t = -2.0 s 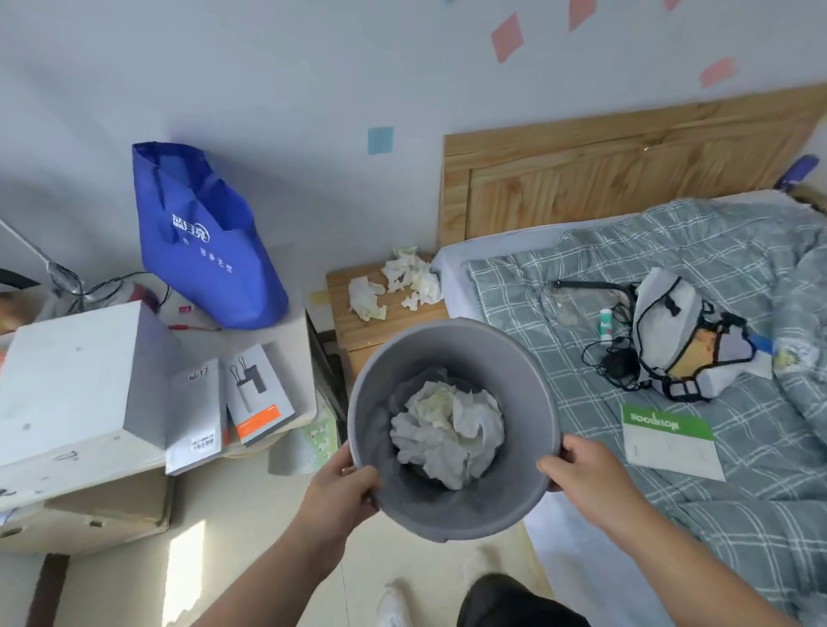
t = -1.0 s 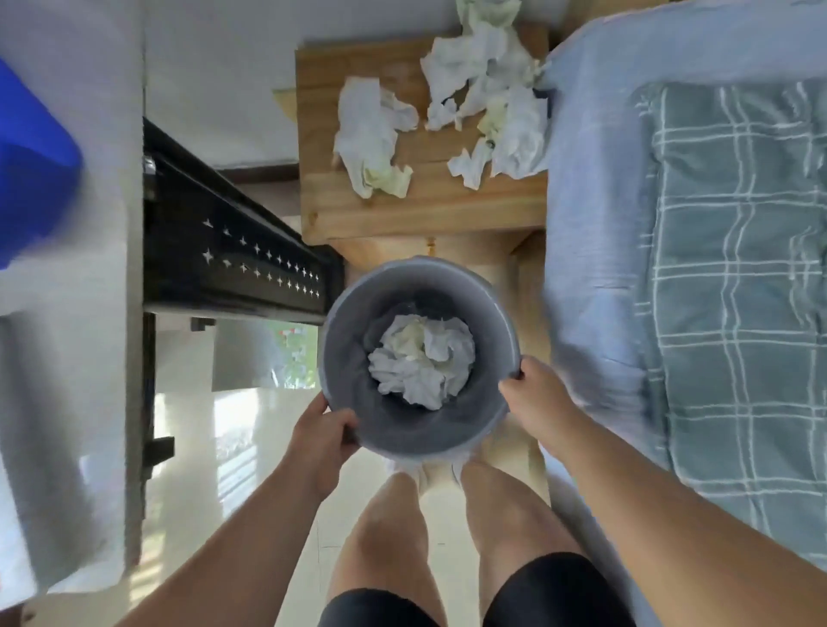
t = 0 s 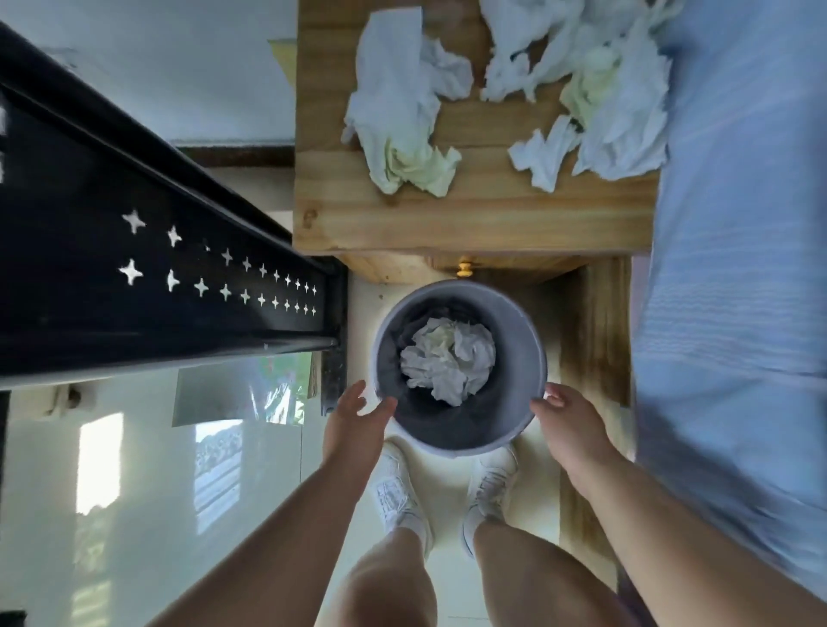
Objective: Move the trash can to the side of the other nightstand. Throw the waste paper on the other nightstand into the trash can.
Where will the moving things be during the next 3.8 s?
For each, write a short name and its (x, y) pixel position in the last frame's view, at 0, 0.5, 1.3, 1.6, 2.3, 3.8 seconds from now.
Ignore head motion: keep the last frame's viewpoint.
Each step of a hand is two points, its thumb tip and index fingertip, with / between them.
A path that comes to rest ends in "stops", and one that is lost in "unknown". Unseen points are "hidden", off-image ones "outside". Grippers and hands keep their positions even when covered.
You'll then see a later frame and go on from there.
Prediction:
small yellowish crumpled tissue: (421, 165) (421, 165) (462, 167) (492, 126) (433, 357) hidden
white tissue piece: (629, 114) (629, 114) (657, 78) (733, 39) (548, 332) (491, 328)
flat white tissue: (390, 78) (390, 78) (390, 78) (390, 78) (390, 78) (412, 127)
left hand: (392, 394)/(364, 378) (417, 179)/(418, 176) (462, 165)/(458, 134) (499, 129)/(501, 81) (431, 353)/(430, 337) (420, 153)/(422, 152)
right hand: (536, 399)/(534, 388) (620, 179)/(608, 158) (680, 71)/(662, 84) (751, 48)/(737, 81) (565, 333)/(590, 363) (632, 152)/(615, 167)

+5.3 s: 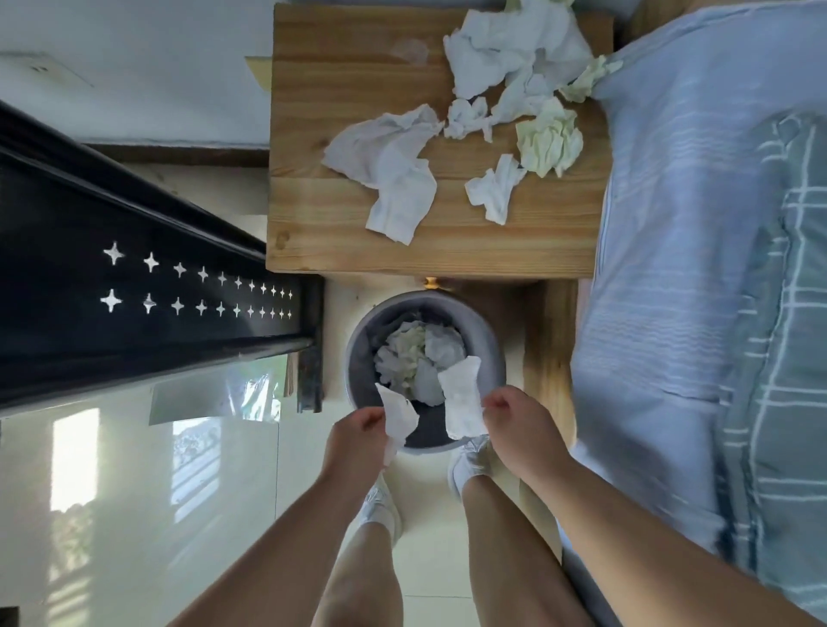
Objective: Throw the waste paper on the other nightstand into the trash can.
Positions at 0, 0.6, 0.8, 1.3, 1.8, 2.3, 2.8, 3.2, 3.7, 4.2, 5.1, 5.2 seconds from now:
flat white tissue: (463, 397) (446, 360) hidden hidden hidden hidden hidden hidden hidden hidden hidden hidden
crumpled white tissue: (375, 142) (375, 142) (375, 142) (382, 142) (384, 291) (402, 406) hidden hidden hidden hidden hidden hidden
white tissue piece: (403, 200) (403, 200) (403, 200) (399, 200) (436, 263) (461, 392) hidden hidden hidden hidden hidden hidden
small white tissue scrap: (495, 187) (495, 187) (495, 187) (495, 187) (495, 187) (495, 187) (495, 187) (495, 187) (501, 198) (435, 289) hidden hidden
pale green tissue ball: (549, 138) (549, 138) (549, 138) (549, 138) (549, 138) (549, 138) (549, 138) (549, 138) (522, 171) (505, 279) (455, 363) (455, 363)
left hand: (385, 428)/(402, 419) (394, 342)/(408, 336) (388, 225)/(397, 215) (356, 197)/(374, 157) (351, 306)/(366, 297) (389, 413)/(396, 396) (403, 373)/(411, 357) (500, 204)/(484, 156) (475, 213)/(483, 200) (427, 306)/(440, 307) (413, 340)/(421, 335) (426, 296)/(430, 289)
right hand: (493, 406)/(481, 408) (505, 347)/(493, 339) (507, 242)/(498, 234) (394, 225)/(415, 177) (450, 282)/(463, 298) (470, 401)/(471, 396) (502, 367)/(496, 357) (564, 169)/(580, 138) (539, 173)/(548, 145) (531, 281)/(536, 280) (486, 334)/(497, 304) (495, 296)/(504, 266)

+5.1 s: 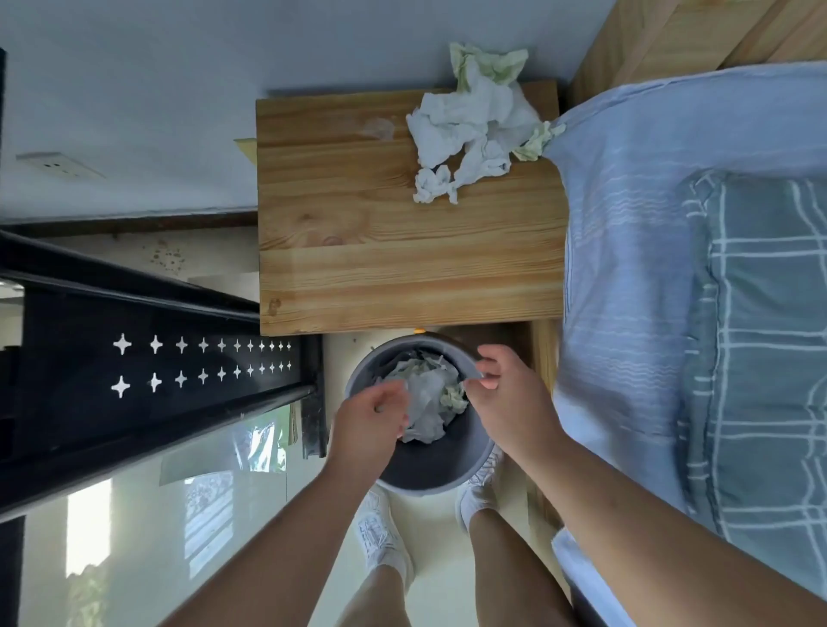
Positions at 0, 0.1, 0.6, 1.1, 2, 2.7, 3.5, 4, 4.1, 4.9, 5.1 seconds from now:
small white tissue wad: (433, 184) (433, 184) (431, 184) (432, 228) (382, 439) hidden hidden hidden hidden hidden hidden
twisted white tissue scrap: (481, 162) (481, 162) (481, 161) (465, 232) (454, 420) hidden hidden hidden hidden hidden hidden
crumpled white tissue: (438, 129) (438, 129) (438, 129) (438, 129) (438, 129) (438, 129) (428, 153) (385, 234) (388, 254) (395, 431) (394, 408)
white and pale green tissue bunch: (525, 127) (525, 127) (525, 127) (525, 127) (525, 127) (525, 127) (498, 117) (470, 183) (476, 206) (424, 403) hidden
left hand: (400, 389)/(408, 382) (408, 347)/(412, 339) (440, 183)/(438, 160) (426, 228)/(430, 219) (380, 442)/(383, 440) (419, 351)/(419, 336) (425, 175)/(410, 136) (377, 232)/(389, 224) (381, 255)/(398, 247) (390, 428)/(375, 414) (383, 420)/(375, 407)
right hand: (468, 378)/(478, 346) (472, 343)/(479, 312) (498, 159)/(501, 131) (481, 219)/(478, 211) (456, 432)/(453, 425) (478, 327)/(468, 318) (507, 132)/(511, 120) (488, 173)/(488, 193) (490, 201)/(485, 216) (434, 431)/(441, 415) (447, 425)/(447, 410)

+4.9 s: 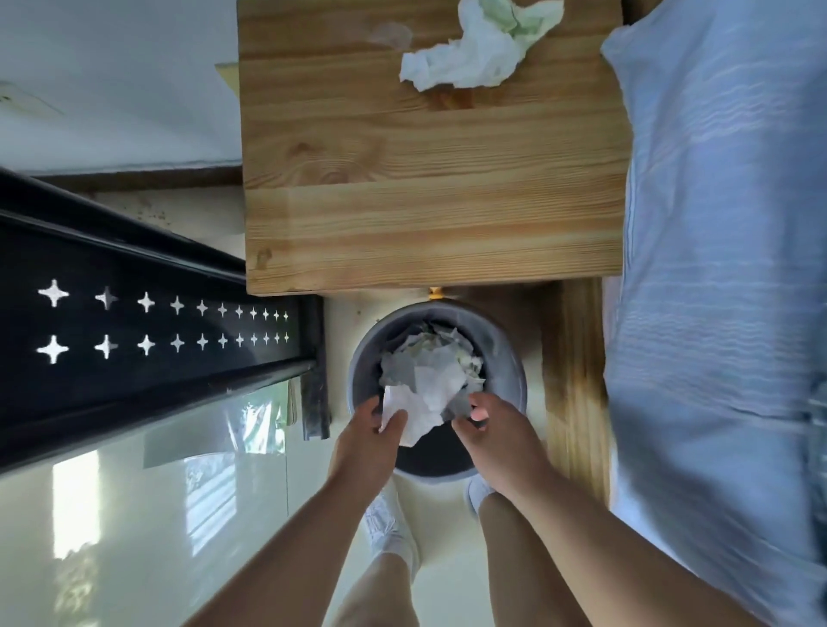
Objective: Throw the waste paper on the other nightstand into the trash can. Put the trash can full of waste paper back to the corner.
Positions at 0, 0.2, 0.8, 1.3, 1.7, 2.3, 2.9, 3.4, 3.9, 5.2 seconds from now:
gray plastic trash can: (437, 390) (437, 390) (437, 390) (437, 390) (437, 390) (437, 390) (436, 391) (449, 457) hidden hidden
crumpled white tissue: (408, 412) (408, 386) hidden hidden hidden hidden hidden hidden hidden hidden
long white tissue: (461, 58) (461, 58) (461, 58) (452, 108) (434, 240) (414, 378) hidden hidden hidden hidden
large pale green crumpled tissue: (523, 17) (523, 17) (523, 17) (481, 64) (500, 189) (470, 381) (458, 382) hidden hidden hidden
left hand: (402, 409)/(384, 394) (395, 400)/(385, 384) (456, 76)/(429, 47) (423, 122)/(437, 117) (422, 257)/(431, 268) (412, 402)/(405, 383) (368, 418)/(368, 403) (323, 533)/(342, 486) unknown
right hand: (455, 413)/(462, 395) (472, 406)/(470, 389) (549, 38)/(538, 17) (495, 99)/(485, 17) (509, 215)/(518, 167) (463, 403)/(490, 371) (505, 408)/(506, 403) (578, 489)/(574, 478) unknown

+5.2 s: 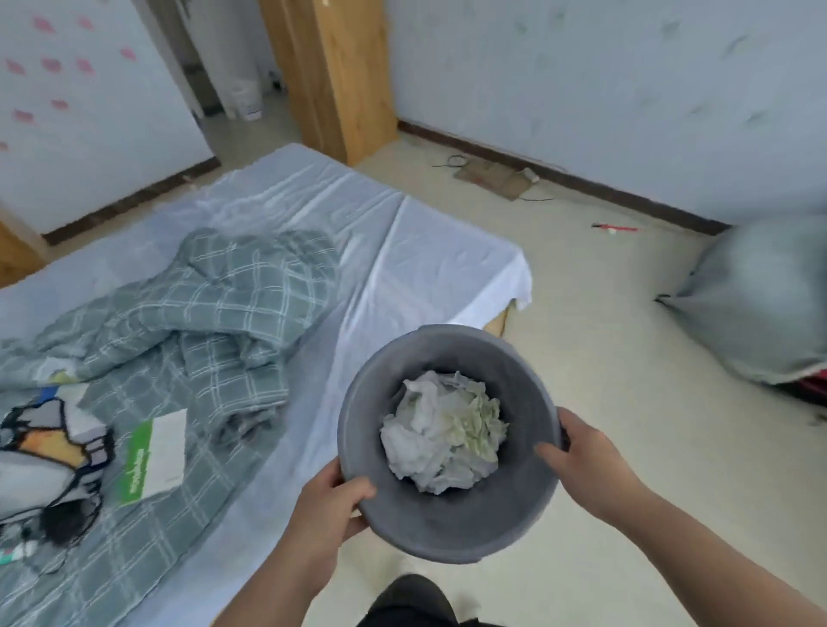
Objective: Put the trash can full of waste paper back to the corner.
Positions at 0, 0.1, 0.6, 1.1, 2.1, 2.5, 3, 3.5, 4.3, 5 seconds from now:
gray plastic trash can: (450, 443) (515, 427) (643, 347) (673, 236) (657, 141) (629, 85) (557, 64) (480, 63) (394, 37) (319, 41)
left hand: (367, 499)/(380, 467) (431, 461)/(444, 436) (556, 350)/(574, 340) (600, 240)/(615, 230) (615, 152)/(616, 151) (593, 99)/(595, 94) (538, 74)/(531, 74) (472, 72)/(462, 76) (386, 51)/(383, 43) (313, 54)/(309, 49)
right hand: (544, 450)/(534, 438) (615, 451)/(609, 441) (729, 386)/(727, 379) (745, 270)/(746, 261) (702, 148)/(696, 142) (666, 89)/(663, 83) (583, 64)/(580, 59) (500, 59)/(496, 56) (412, 34)/(407, 31) (335, 36)/(333, 36)

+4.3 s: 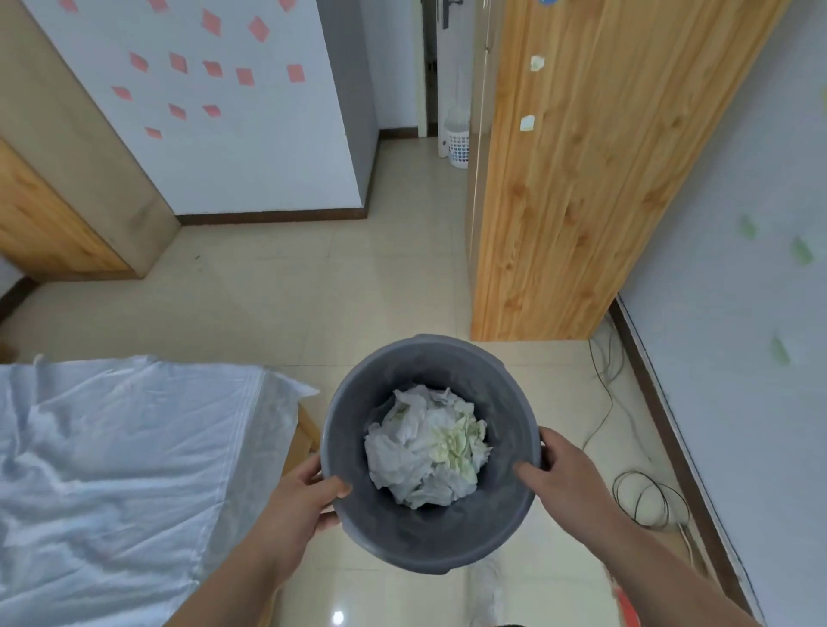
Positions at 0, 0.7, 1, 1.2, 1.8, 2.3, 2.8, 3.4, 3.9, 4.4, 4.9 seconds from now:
gray plastic trash can: (430, 454) (339, 223) (315, 162) (321, 152) (280, 88) (261, 74) (268, 74) (273, 131) (291, 178) stops
left hand: (348, 497)/(360, 462) (304, 286)/(309, 268) (289, 231)/(294, 215) (296, 215)/(301, 201) (263, 133)/(265, 130) (249, 122)/(251, 112) (257, 111)/(259, 111) (266, 163)/(267, 164) (284, 206)/(285, 204) (283, 199)/(281, 205) (241, 140)/(244, 140)
right hand: (515, 471)/(508, 447) (405, 252)/(398, 250) (377, 190)/(368, 183) (375, 181)/(367, 174) (327, 116)/(322, 113) (305, 100)/(300, 97) (304, 100)/(300, 97) (303, 146)/(301, 147) (317, 188)/(316, 189) (320, 188)/(323, 190) (275, 126)/(273, 127)

